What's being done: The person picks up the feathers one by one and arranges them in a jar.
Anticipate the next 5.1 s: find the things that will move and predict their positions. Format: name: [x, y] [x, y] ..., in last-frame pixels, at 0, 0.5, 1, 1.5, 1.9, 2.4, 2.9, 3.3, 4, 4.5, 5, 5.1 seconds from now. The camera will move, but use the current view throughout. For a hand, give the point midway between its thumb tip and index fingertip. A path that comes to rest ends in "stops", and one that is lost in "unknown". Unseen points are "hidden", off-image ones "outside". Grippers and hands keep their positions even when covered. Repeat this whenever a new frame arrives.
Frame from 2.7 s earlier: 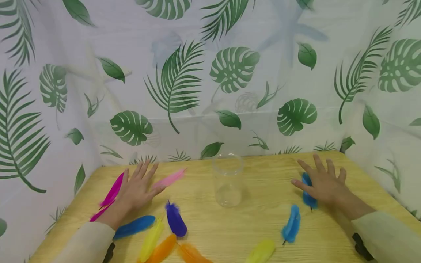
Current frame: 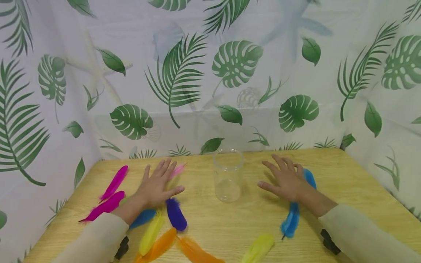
right hand: [263, 168] [258, 169] [253, 169] [249, 170] [248, 170] [246, 170] [240, 173] [235, 178] [235, 178] [235, 179] stops

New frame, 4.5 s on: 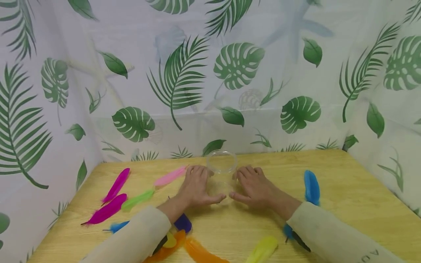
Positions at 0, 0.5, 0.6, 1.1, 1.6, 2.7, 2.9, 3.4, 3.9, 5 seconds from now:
right hand: [237, 181] [238, 184] [238, 184] [241, 186] [247, 184] [261, 181] [263, 180] [269, 179] [275, 177] [291, 175]

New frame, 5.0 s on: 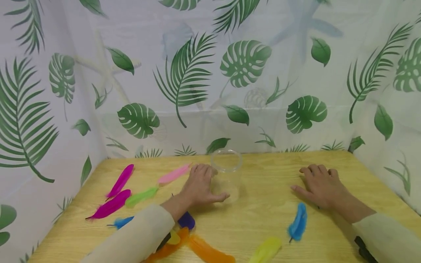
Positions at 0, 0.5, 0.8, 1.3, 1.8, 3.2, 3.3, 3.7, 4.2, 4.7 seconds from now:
right hand: [295, 175] [302, 174] [310, 174] [313, 179] [312, 177] [310, 172] [311, 172] [313, 174] [315, 172] [312, 166]

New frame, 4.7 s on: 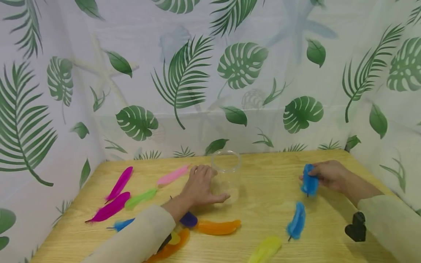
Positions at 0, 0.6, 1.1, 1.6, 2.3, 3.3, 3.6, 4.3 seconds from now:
broad blue feather: [310, 180] [298, 173] [291, 163] [283, 160] [279, 160] [265, 146] [259, 141] [245, 141]
right hand: [309, 166] [299, 159] [293, 150] [285, 148] [281, 146] [272, 131] [268, 128] [255, 124]

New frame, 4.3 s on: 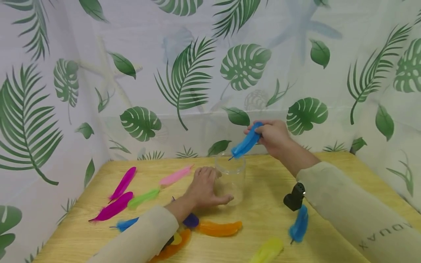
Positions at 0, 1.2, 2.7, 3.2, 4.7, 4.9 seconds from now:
broad blue feather: [247, 142] [234, 178] stops
right hand: [258, 125] [252, 127] [270, 141] [274, 146] [287, 164] [287, 169]

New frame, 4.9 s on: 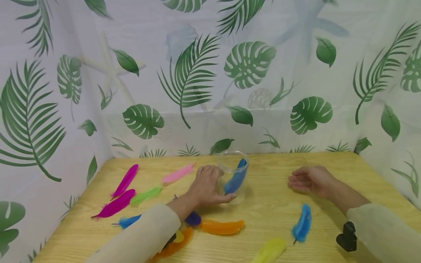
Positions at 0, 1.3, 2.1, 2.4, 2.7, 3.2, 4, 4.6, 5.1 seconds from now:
fluffy blue feather: [303, 224] [303, 224] [304, 224] [304, 226] [301, 223] [302, 222] [293, 196] [282, 174] [269, 150]
right hand: [290, 169] [295, 187] [300, 197] [302, 200] [303, 199] [304, 197] [298, 175] [293, 158] [283, 137]

